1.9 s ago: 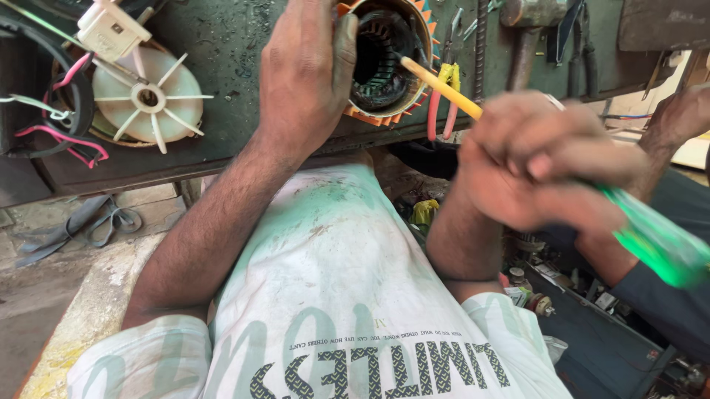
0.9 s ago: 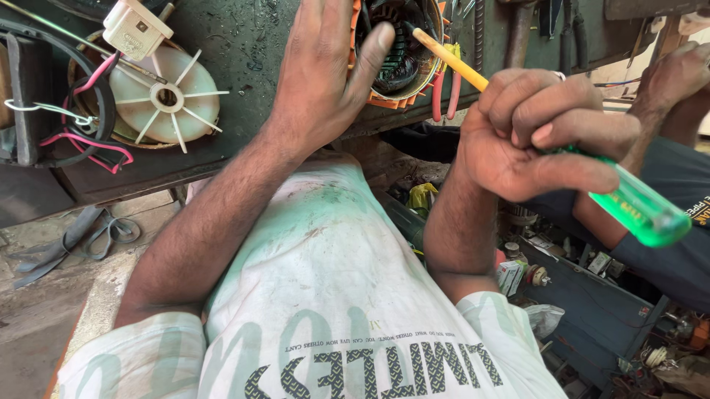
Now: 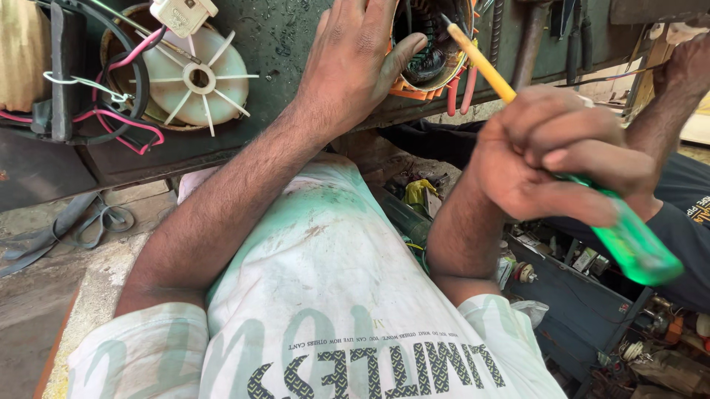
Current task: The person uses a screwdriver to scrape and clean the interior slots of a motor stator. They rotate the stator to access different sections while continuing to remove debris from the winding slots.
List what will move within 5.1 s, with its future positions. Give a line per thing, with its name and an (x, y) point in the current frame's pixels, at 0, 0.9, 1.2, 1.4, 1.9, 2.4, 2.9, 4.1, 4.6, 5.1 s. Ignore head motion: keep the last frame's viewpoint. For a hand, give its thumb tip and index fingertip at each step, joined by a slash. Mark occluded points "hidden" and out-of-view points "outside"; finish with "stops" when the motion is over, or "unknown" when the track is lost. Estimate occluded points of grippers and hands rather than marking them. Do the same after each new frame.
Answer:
orange finned motor stator: (419, 35) outside outside outside (415, 18) (411, 20) outside outside (335, 21) (307, 64)
screwdriver with green handle and yellow shaft: (549, 139) (483, 105) (466, 103) (468, 109) (450, 158) (499, 158) (395, 138) (680, 194) (652, 160) (636, 174)
left hand: (417, 45)/outside outside outside outside (412, 35)/outside (406, 39)/outside (398, 16)/outside (347, 14)/outside (315, 40)/outside (286, 83)/outside
right hand: (599, 226)/(563, 155) (452, 241)/(465, 153) (430, 243)/(452, 157) (434, 250)/(454, 162) (422, 292)/(439, 199) (524, 327)/(497, 205) (306, 246)/(363, 224) outside outside outside

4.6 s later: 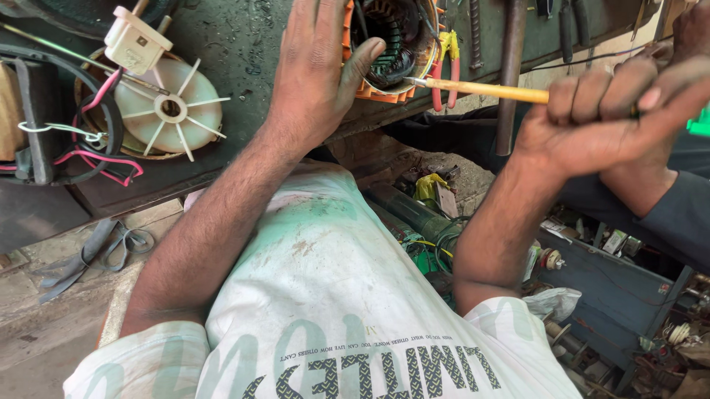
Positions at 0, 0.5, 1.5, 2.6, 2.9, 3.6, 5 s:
orange finned motor stator: (386, 38) (377, 59) (355, 74) (322, 49) (319, 48) (319, 48) (257, 37)
screwdriver with green handle and yellow shaft: (571, 100) (565, 111) (546, 95) (563, 57) (563, 55) (547, 57) (531, 24)
left hand: (374, 48)/outside (363, 71)/(333, 12) (337, 89)/(307, 29) (306, 71)/outside (303, 70)/outside (308, 70)/outside outside
right hand: (694, 98)/(639, 101) (694, 109)/(663, 122) (695, 67)/(655, 85) outside/(668, 37) outside/(683, 24) outside/(675, 24) outside

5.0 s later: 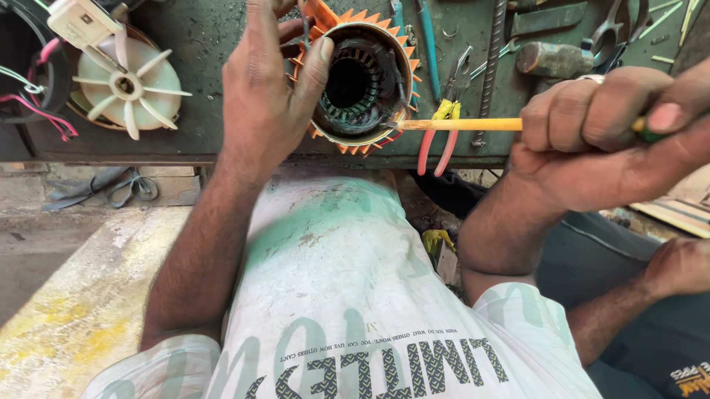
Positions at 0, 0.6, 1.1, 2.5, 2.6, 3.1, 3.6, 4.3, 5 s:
orange finned motor stator: (355, 81) (336, 89) (332, 97) (317, 144) (271, 159) (300, 128) (312, 115) (340, 109) (356, 101)
screwdriver with green handle and yellow shaft: (544, 124) (506, 95) (509, 88) (468, 86) (468, 86) (468, 86) (468, 86) (519, 75) (527, 242)
left hand: (323, 45)/outside (293, 54)/(284, 41) (290, 62)/(278, 51) (275, 72)/(260, 84) unknown
right hand: outside/(659, 134) (644, 92)/(630, 97) (642, 69)/(622, 89) (326, 167)/(289, 140) (328, 163)/(252, 152) (342, 149)/(280, 149) (445, 142)/(435, 139) (506, 63)/(524, 53) (563, 219)/(580, 221)

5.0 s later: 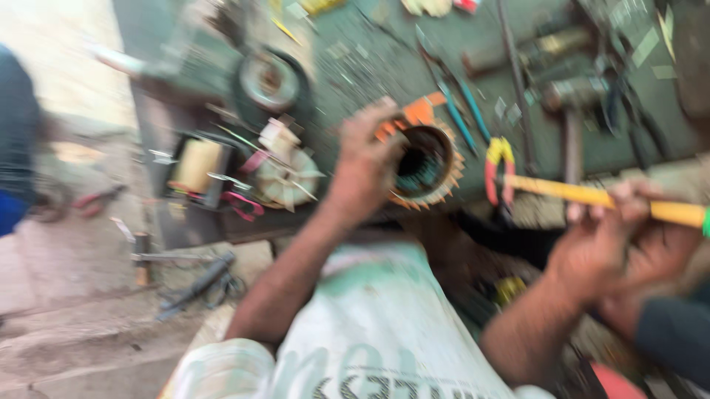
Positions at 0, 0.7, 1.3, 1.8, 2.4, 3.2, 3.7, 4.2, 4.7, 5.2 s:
orange finned motor stator: (422, 161) (396, 137) (367, 133) (384, 140) (402, 152) stops
screwdriver with green handle and yellow shaft: (610, 201) (623, 216) (683, 228) (618, 255) (559, 273) (540, 266) (544, 268) (543, 265) stops
left hand: (395, 155)/(403, 140) (385, 125)/(402, 114) (450, 180)/(462, 150) (377, 121)/(392, 105) (398, 136)/(404, 123) (405, 112)/(404, 115) (406, 126)/(401, 130) (399, 121)/(404, 115) (407, 137)/(411, 117) (403, 123)/(407, 105)
right hand: (636, 197)/(654, 198) (565, 173)/(565, 169) (595, 182)/(592, 177) (592, 230)/(567, 205) (549, 286)/(525, 257) (536, 289)/(514, 262) (537, 287)/(516, 260) (534, 287)/(512, 261) (531, 286)/(510, 259) (530, 282)/(508, 257)

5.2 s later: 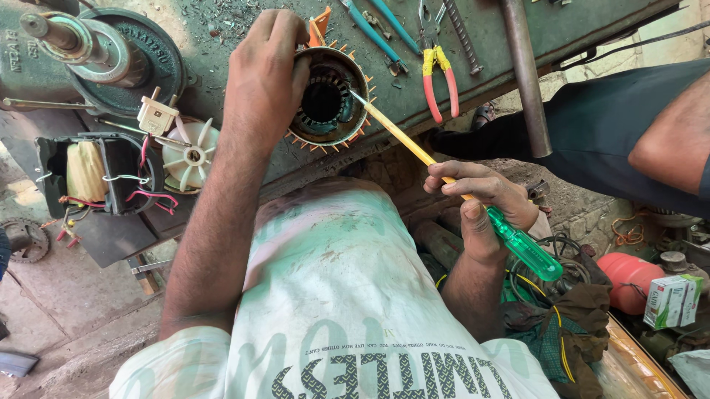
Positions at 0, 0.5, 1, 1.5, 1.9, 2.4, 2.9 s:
orange finned motor stator: (326, 96) (328, 93) (339, 88) (352, 89) (361, 90) (373, 87) (382, 88)
screwdriver with green handle and yellow shaft: (455, 184) (454, 175) (450, 195) (397, 189) (415, 202) (422, 207) (399, 211)
left hand: (306, 60)/(298, 35) (306, 53)/(305, 31) (317, 49)/(317, 23) (335, 57)/(333, 23) (350, 63)/(349, 20) (368, 54)/(363, 35) (374, 55)/(369, 51)
right hand: (469, 208)/(449, 185) (454, 196)/(453, 176) (424, 199)/(432, 184) (371, 212)/(389, 205) (402, 233)/(412, 222) (382, 217)/(410, 203) (369, 222)/(383, 214)

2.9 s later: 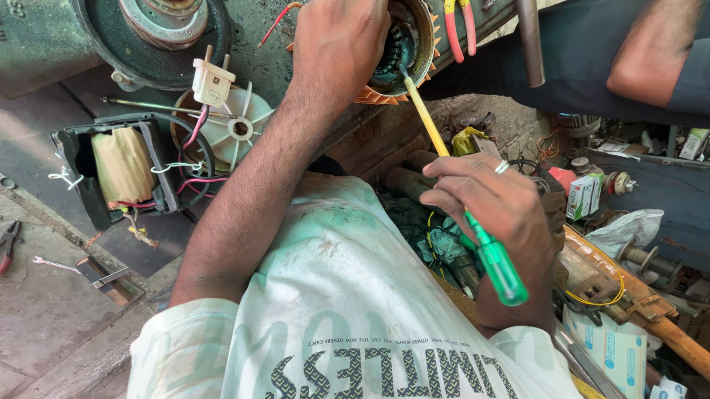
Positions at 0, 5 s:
orange finned motor stator: (390, 47) (363, 54)
screwdriver with green handle and yellow shaft: (456, 180) (510, 142)
left hand: (378, 9)/(375, 4) (343, 49)/(349, 13)
right hand: (423, 195)/(440, 185) (491, 159)/(508, 152)

